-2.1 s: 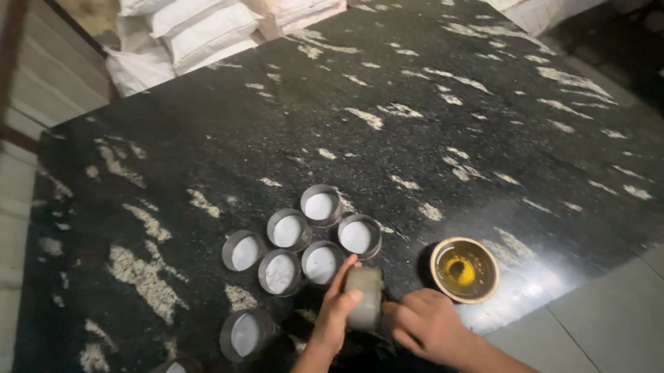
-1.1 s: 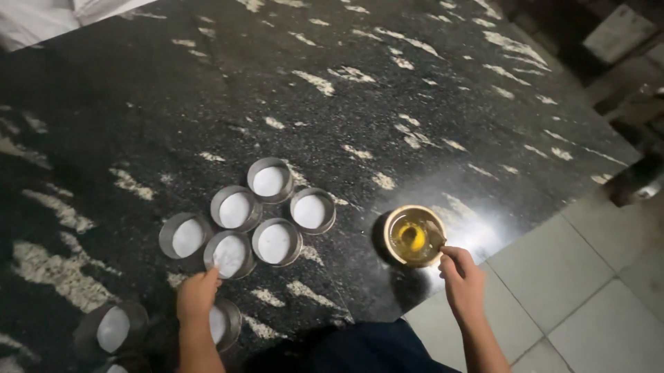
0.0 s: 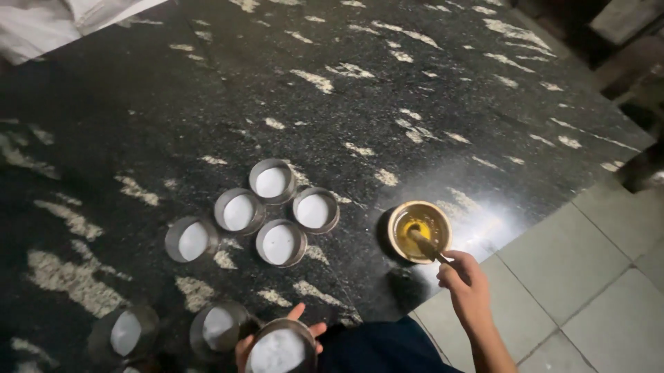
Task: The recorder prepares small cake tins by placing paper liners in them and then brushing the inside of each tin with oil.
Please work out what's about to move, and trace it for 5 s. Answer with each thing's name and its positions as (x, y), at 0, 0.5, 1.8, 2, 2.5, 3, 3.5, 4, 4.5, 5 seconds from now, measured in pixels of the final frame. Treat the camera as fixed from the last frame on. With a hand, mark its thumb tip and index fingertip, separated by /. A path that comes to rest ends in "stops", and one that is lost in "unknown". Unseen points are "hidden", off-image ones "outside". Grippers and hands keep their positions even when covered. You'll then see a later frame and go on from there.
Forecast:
small round metal tin with paper liner: (220, 328) (220, 328) (220, 328) (220, 328) (161, 340) (125, 344) stops
small round metal tin with paper liner: (280, 350) (319, 292) (331, 304) (322, 312) (214, 329) (230, 277) stops
small round metal tin with paper liner: (191, 240) (191, 240) (191, 240) (191, 240) (191, 240) (194, 228) (193, 282) (291, 337) (296, 316) (304, 308)
small round metal tin with paper liner: (123, 334) (123, 334) (123, 334) (123, 334) (108, 338) (75, 340) stops
pastry brush with dark handle: (436, 253) (344, 273) (353, 287) (353, 256) (407, 241) (452, 237) (449, 244) (448, 245) (454, 243) (454, 246)
left hand: (246, 323)/(299, 305) (306, 275)/(308, 244) (316, 292)/(335, 242) (293, 290)/(312, 239) (212, 314)/(222, 300) (190, 235)/(193, 255) (173, 292)/(174, 277) (252, 330)/(266, 301) (250, 295)/(290, 277) (260, 287)/(300, 266)
right hand: (446, 266)/(445, 257) (358, 298)/(348, 283) (362, 270)/(359, 287) (378, 245)/(360, 263) (436, 240)/(416, 243) (464, 248)/(459, 242) (452, 255)/(451, 248) (455, 258)/(453, 250) (463, 254)/(460, 248) (464, 250)/(460, 249)

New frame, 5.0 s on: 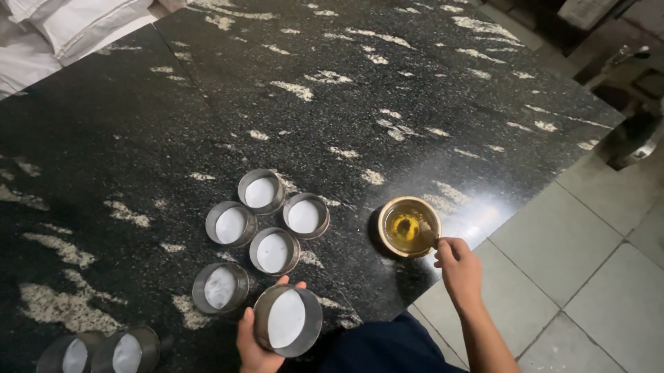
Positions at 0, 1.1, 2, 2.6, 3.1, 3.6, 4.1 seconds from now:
small round metal tin with paper liner: (221, 288) (221, 288) (221, 288) (221, 288) (187, 290) (170, 280) (170, 280)
small round metal tin with paper liner: (287, 320) (299, 297) (302, 291) (302, 293) (216, 326) (183, 337) (183, 337)
small round metal tin with paper liner: (274, 252) (274, 252) (274, 252) (274, 252) (274, 252) (262, 256) (284, 347)
pastry brush with dark handle: (434, 240) (335, 279) (322, 285) (341, 269) (380, 249) (427, 243) (426, 244)
left hand: (246, 306)/(286, 280) (290, 289)/(291, 256) (276, 277)/(291, 257) (268, 296)/(288, 255) (185, 339)/(196, 321) (255, 273)/(263, 288) (258, 332)/(257, 323)
right hand: (443, 243)/(440, 243) (347, 302)/(342, 289) (335, 314)/(326, 300) (363, 255)/(341, 267) (408, 249)/(390, 251) (439, 251)/(434, 246) (432, 252)/(429, 247)

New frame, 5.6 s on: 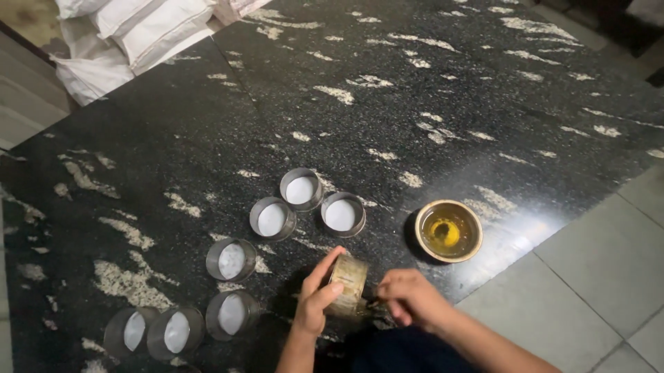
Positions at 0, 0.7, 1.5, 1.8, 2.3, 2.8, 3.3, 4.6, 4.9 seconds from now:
small round metal tin with paper liner: (348, 284) (339, 287) hidden hidden (230, 294) stops
small round metal tin with paper liner: (272, 219) (272, 219) (272, 219) (272, 219) (272, 219) (268, 227) (306, 332) (340, 273) (332, 277)
pastry brush with dark handle: (373, 298) (363, 288) (355, 281) (391, 256) (454, 248) (461, 238) (454, 243) (365, 272) (367, 298)
left hand: (335, 283)/(338, 249) (316, 282)/(321, 251) unknown
right hand: (382, 296)/(379, 295) (367, 295)/(373, 291) (386, 272)/(384, 279) (415, 252)/(405, 257) (472, 247)/(458, 246) (472, 249)/(469, 245) (461, 252)/(458, 248) (374, 296)/(372, 282) (375, 288)/(376, 293)

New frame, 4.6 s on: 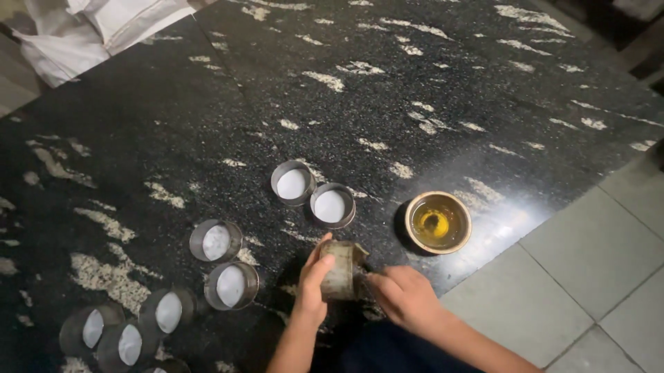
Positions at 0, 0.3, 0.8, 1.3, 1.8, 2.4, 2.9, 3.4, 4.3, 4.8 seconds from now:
small round metal tin with paper liner: (341, 269) (334, 274) (337, 271) (336, 272) (294, 282) (214, 288) stops
small round metal tin with paper liner: (332, 205) (332, 205) (332, 205) (332, 205) (332, 205) (332, 205) (319, 265) (324, 329) (346, 273) (333, 289)
pastry brush with dark handle: (366, 266) (367, 291) (364, 266) (376, 254) (395, 253) (462, 235) (465, 238) (465, 239) (375, 258) (364, 302)
left hand: (326, 258)/(329, 233) (324, 275)/(327, 238) (311, 258)/(321, 237) (316, 280)/(327, 234) (271, 279)/(289, 263) (288, 230)/(286, 232) (297, 274)/(293, 278) (306, 309)/(325, 292) (333, 272)/(327, 238) (321, 296)/(324, 253)
right hand: (375, 291)/(373, 276) (375, 281)/(376, 285) (369, 291)/(365, 279) (399, 249)/(382, 259) (428, 249)/(413, 254) (474, 247)/(470, 244) (472, 247)/(470, 244) (471, 247)/(470, 245) (384, 280)/(379, 269) (376, 290)/(370, 295)

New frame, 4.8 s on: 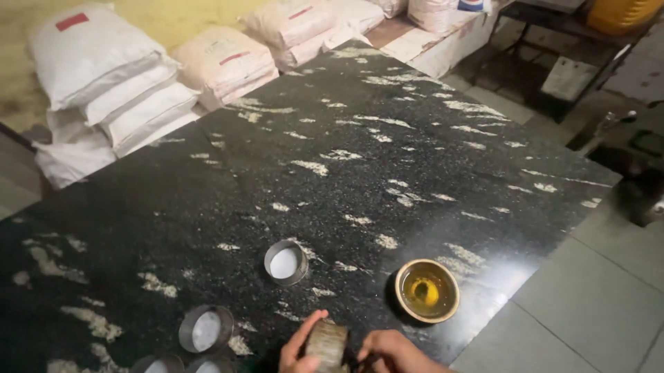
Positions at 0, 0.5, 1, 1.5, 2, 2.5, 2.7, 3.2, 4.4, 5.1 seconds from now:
small round metal tin with paper liner: (328, 346) (326, 339) (262, 349) (249, 316) stops
small round metal tin with paper liner: (285, 262) (285, 262) (285, 262) (285, 262) (295, 253) (314, 367) (322, 368) (325, 327) (336, 310) (339, 304)
pastry brush with dark handle: (360, 365) (327, 356) (352, 359) (449, 289) (446, 289) (453, 287) (444, 293) (394, 328) (358, 318) (349, 332)
left hand: (316, 359)/(319, 314) (287, 337)/(305, 310) (263, 344)/(274, 320) (240, 308)/(232, 301) (282, 271)/(288, 284) (288, 370)/(304, 350) (285, 367)/(306, 351) (305, 327)/(327, 313) (320, 310)/(324, 285) (304, 300)/(329, 279)
right hand: (371, 351)/(366, 358) (359, 361)/(357, 359) (374, 340)/(372, 347) (464, 304)/(460, 306) (456, 299)/(457, 299) (461, 302)/(463, 301) (457, 307)/(460, 305) (426, 329)/(421, 331) (362, 336)/(361, 324) (378, 312)/(366, 315)

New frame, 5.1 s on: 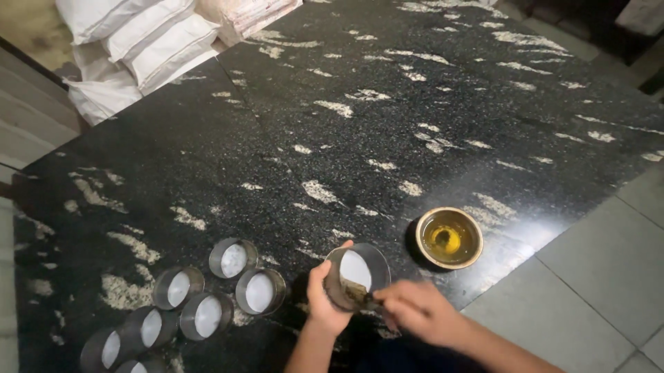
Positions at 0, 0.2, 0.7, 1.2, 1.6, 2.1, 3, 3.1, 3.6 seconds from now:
small round metal tin with paper liner: (260, 291) (260, 291) (260, 291) (240, 274) (222, 280) hidden hidden hidden hidden
small round metal tin with paper liner: (357, 277) (350, 278) (302, 300) (277, 297) (277, 297) hidden hidden hidden hidden
round bowl of oil: (449, 237) (449, 237) (449, 237) (449, 237) (438, 237) (445, 236) outside outside outside
pastry brush with dark handle: (366, 297) (374, 274) (408, 288) (535, 280) (575, 292) (597, 319) outside outside outside
left hand: (323, 262)/(349, 241) (328, 268)/(337, 242) (277, 300)/(291, 289) (245, 292)/(238, 295) (388, 261)/(392, 264) (394, 264)/(397, 267) (535, 126)/(535, 131) (576, 88)/(575, 98) outside
right hand: (398, 281)/(384, 282) (380, 307)/(374, 292) (427, 288)/(420, 294) (583, 291)/(564, 291) (631, 291)/(597, 297) (646, 325)/(613, 328) outside outside outside

